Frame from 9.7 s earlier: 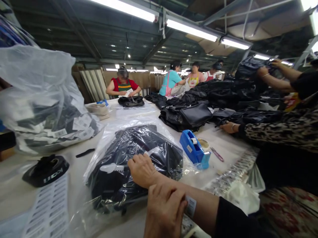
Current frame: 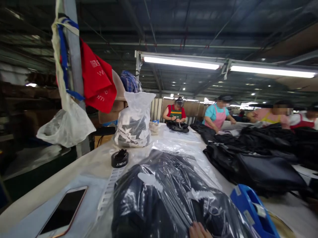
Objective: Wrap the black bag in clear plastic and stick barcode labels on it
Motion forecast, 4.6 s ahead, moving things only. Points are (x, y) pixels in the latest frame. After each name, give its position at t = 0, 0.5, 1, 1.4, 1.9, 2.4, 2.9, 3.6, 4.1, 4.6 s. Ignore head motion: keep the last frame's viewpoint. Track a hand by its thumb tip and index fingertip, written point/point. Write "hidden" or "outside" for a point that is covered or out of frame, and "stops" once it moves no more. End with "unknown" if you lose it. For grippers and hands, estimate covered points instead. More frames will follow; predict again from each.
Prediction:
black bag in clear plastic: hidden (184, 204) (184, 213) (176, 219) (178, 212) (178, 214) (185, 217) (180, 208) stops
strip of barcode labels: (108, 193) (108, 193) (108, 193) (108, 193) (108, 193) (108, 193) (108, 193) (93, 232) (99, 231) (100, 229)

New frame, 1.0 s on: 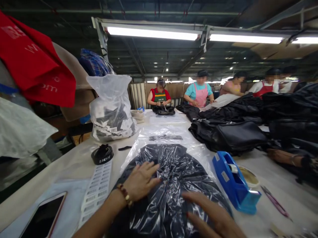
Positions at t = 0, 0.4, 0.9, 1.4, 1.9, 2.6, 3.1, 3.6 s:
strip of barcode labels: (96, 193) (96, 193) (96, 193) (96, 193) (96, 193) (75, 237) (83, 233) (84, 232)
left hand: (159, 180)/(159, 167) (141, 189)/(135, 176) (156, 189)/(153, 170) (157, 192)/(155, 179) outside outside outside outside
right hand: (190, 216)/(182, 195) (196, 189)/(193, 178) (164, 179)/(167, 159) (164, 187)/(168, 168) (178, 183)/(170, 181) outside outside outside

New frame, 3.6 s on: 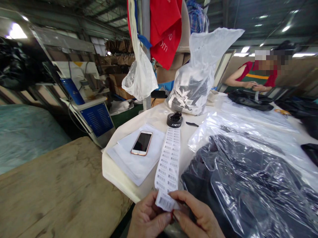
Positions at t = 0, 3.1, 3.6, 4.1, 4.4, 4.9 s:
black bag in clear plastic: (251, 192) (251, 192) (251, 192) (262, 190) (263, 195) (252, 193)
strip of barcode labels: (168, 167) (175, 139) stops
single barcode label: (165, 204) (209, 223) (246, 200) (276, 180) (284, 164) (268, 171)
left hand: (176, 216)/(172, 198) (206, 212)/(210, 216) unknown
right hand: (176, 211)/(168, 199) (210, 214)/(205, 218) unknown

